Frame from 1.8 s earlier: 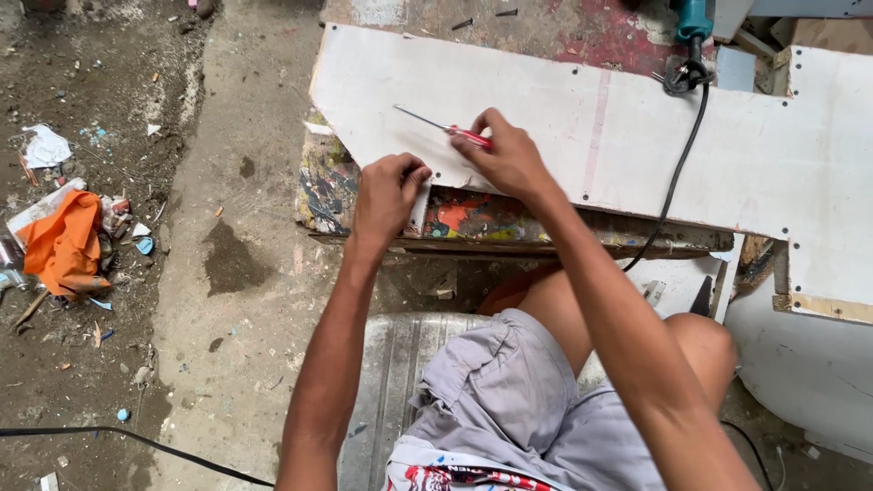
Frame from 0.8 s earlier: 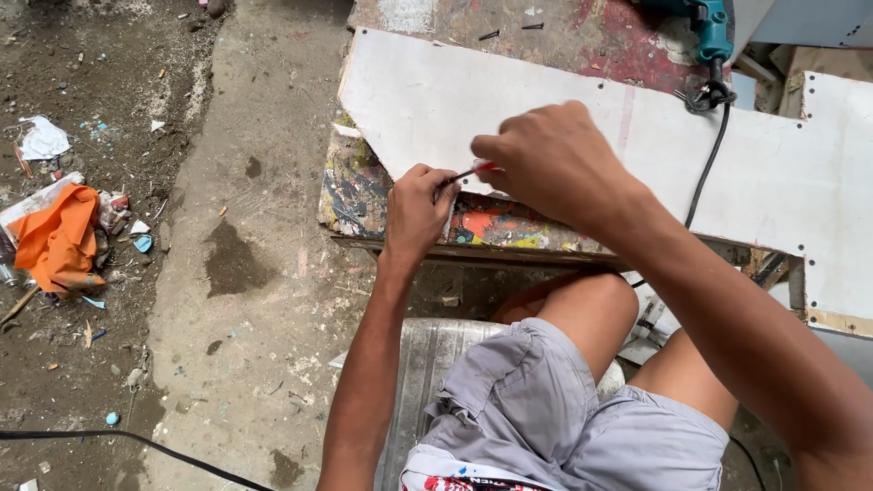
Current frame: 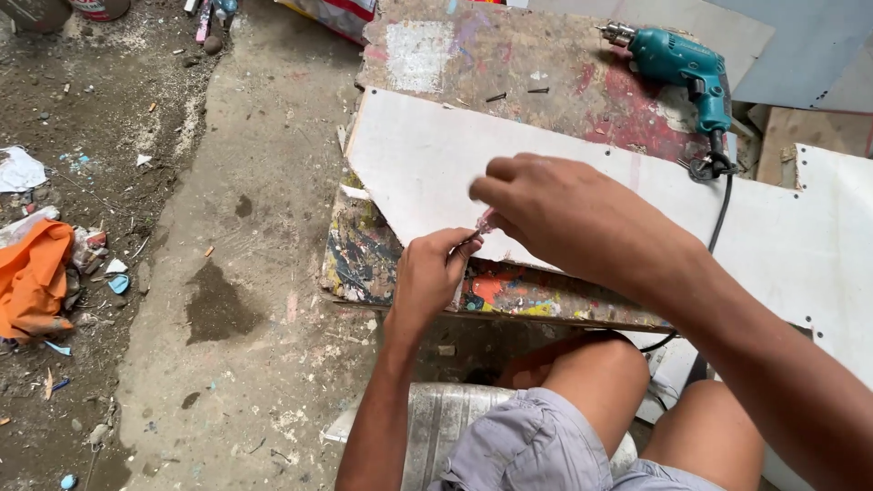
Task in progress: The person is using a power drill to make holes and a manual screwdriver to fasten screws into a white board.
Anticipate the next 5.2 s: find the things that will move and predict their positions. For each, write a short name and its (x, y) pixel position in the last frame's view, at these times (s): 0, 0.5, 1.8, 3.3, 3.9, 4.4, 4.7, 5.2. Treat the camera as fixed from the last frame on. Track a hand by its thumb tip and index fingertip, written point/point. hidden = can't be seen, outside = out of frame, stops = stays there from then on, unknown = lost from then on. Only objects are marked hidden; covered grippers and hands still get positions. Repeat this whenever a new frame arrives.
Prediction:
red-handled screwdriver: (486, 224) (484, 224) hidden (478, 220) hidden hidden hidden (477, 244)
left hand: (475, 245)/(483, 238) (478, 242)/(482, 247) (492, 240)/(481, 215) (494, 229)/(494, 212) (475, 230)/(483, 206) (495, 233)/(483, 209) (489, 233)/(485, 210) (494, 241)/(481, 223)
right hand: (492, 218)/(499, 210) (511, 226)/(510, 221) (477, 218)/(501, 217) (502, 220)/(513, 224) (472, 216)/(509, 222) (483, 215)/(500, 218) (488, 214)/(507, 225) (469, 208)/(523, 227)

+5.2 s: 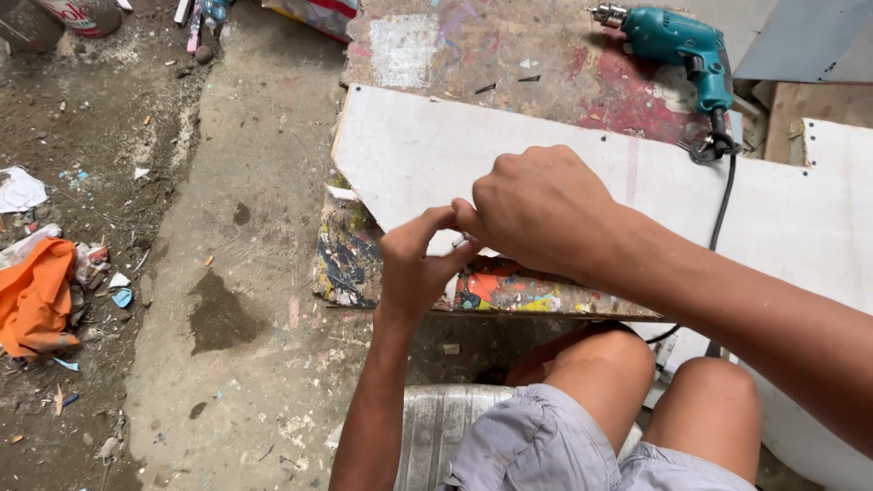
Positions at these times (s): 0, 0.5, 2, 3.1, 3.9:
red-handled screwdriver: (464, 240) hidden (442, 249) hidden (463, 226)
left hand: (481, 237)/(466, 218) (477, 249)/(470, 212) (460, 240)/(466, 234) (448, 245)/(456, 255) (459, 242)/(466, 250)
right hand: (453, 203)/(511, 220) (453, 203)/(515, 220) (444, 217)/(477, 213) (473, 231)/(475, 221) (481, 221)/(475, 209)

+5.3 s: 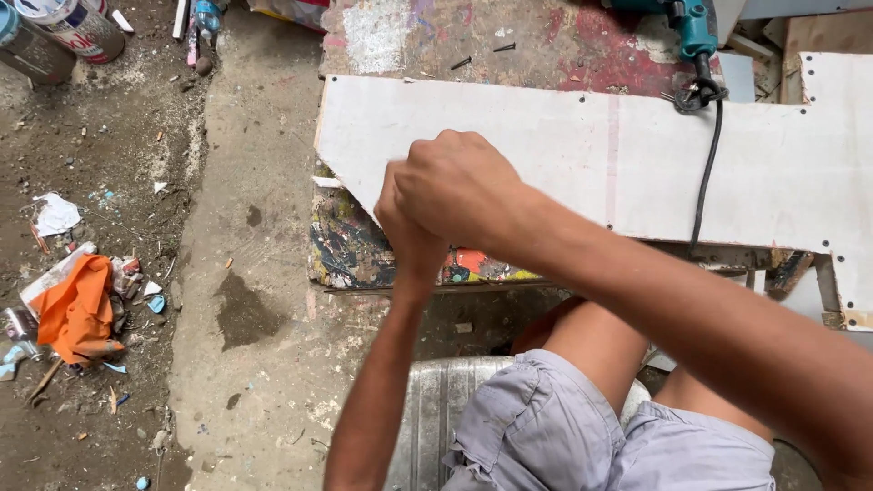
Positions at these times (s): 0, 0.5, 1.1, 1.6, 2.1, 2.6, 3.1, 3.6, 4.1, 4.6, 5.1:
red-handled screwdriver: hidden (401, 188) (442, 207) (441, 205) (439, 203) (445, 187) (443, 196) (423, 186) hidden hidden hidden
left hand: (480, 210)/(456, 233) (447, 186)/(412, 202) (441, 126)/(429, 190) (428, 99)/(437, 168) (447, 116)/(436, 172) (439, 100)/(453, 173) (428, 109)/(452, 184) (412, 109)/(435, 185) (468, 112)/(462, 174) (442, 103)/(451, 161) (429, 119)/(447, 177)
right hand: (418, 179)/(442, 192) (439, 167)/(473, 166) (479, 198)/(492, 164) stops

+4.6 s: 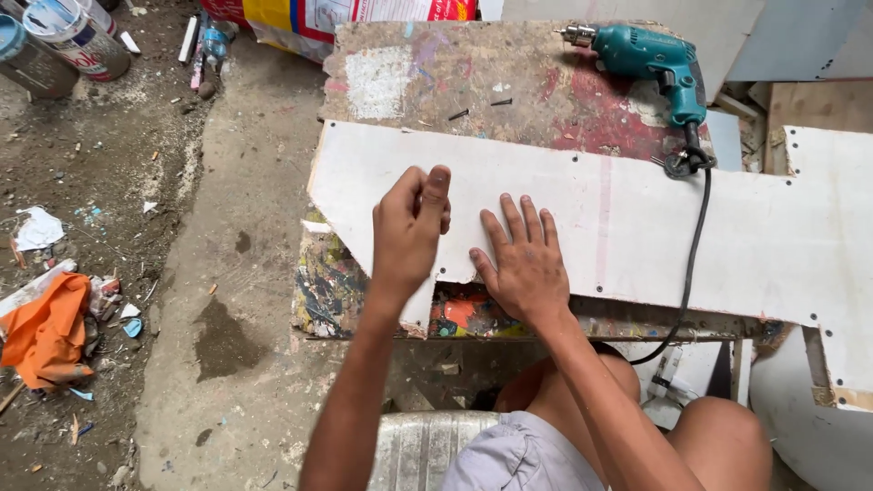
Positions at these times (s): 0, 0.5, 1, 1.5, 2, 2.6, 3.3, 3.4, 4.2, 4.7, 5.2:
red-handled screwdriver: hidden hidden hidden hidden (429, 258) (428, 254) (428, 249) stops
left hand: (437, 167)/(443, 222) (423, 182)/(438, 238) (435, 186)/(437, 250) (468, 186)/(443, 244) (420, 176)/(431, 225) (408, 188)/(426, 237) (420, 192)/(440, 229) (412, 194)/(435, 229) (451, 181)/(448, 241) (419, 164)/(433, 223) (403, 181)/(434, 233)

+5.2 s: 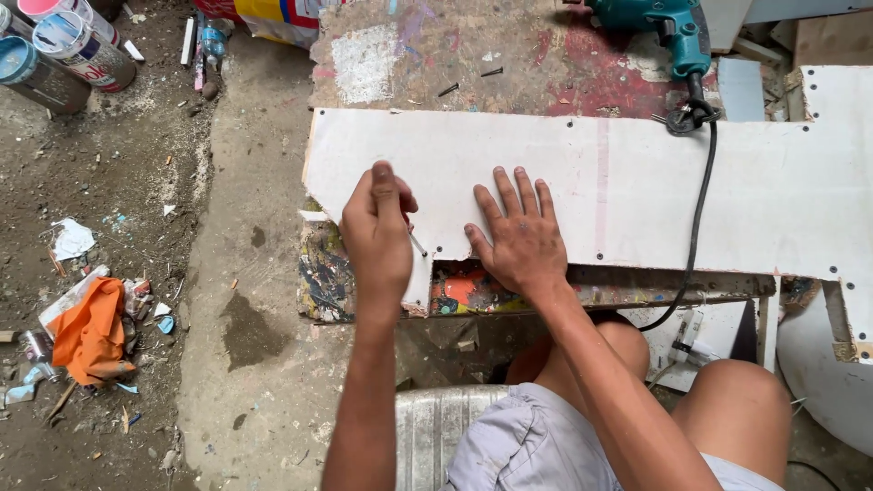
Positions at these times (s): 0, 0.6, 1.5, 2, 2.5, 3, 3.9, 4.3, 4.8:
red-handled screwdriver: (408, 225) (408, 224) (418, 242) (418, 237) (417, 246) stops
left hand: (378, 165)/(416, 214) (376, 171)/(409, 236) (413, 184)/(404, 234) (406, 166)/(395, 229) (366, 177)/(400, 222) (378, 178)/(388, 237) (370, 183)/(389, 235) stops

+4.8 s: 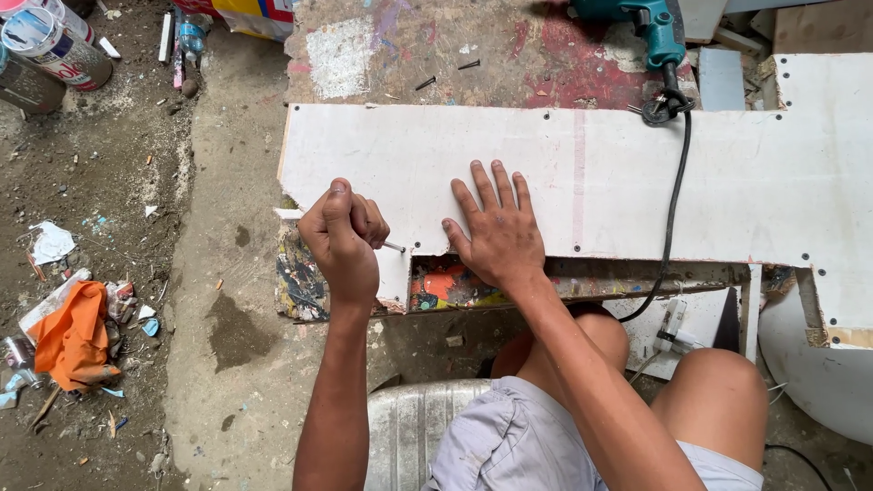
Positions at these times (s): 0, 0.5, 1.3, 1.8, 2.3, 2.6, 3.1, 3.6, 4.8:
red-handled screwdriver: (387, 244) hidden hidden hidden (385, 231) (399, 273) (566, 351) (603, 328) (602, 329)
left hand: (336, 184)/(363, 234) (333, 171)/(381, 206) (400, 160)/(397, 227) (366, 164)/(394, 213) (378, 168)/(344, 209) (387, 214)/(409, 258) (441, 474)/(447, 477) (480, 462)/(487, 471) (458, 451)/(472, 465)
right hand: (445, 221)/(455, 186) (445, 220)/(455, 185) (443, 221)/(455, 185) (443, 221)/(455, 186) (444, 221)/(455, 186) (411, 309)/(426, 256) (533, 354)/(533, 362) (581, 326)/(569, 333) (584, 324)/(571, 330)

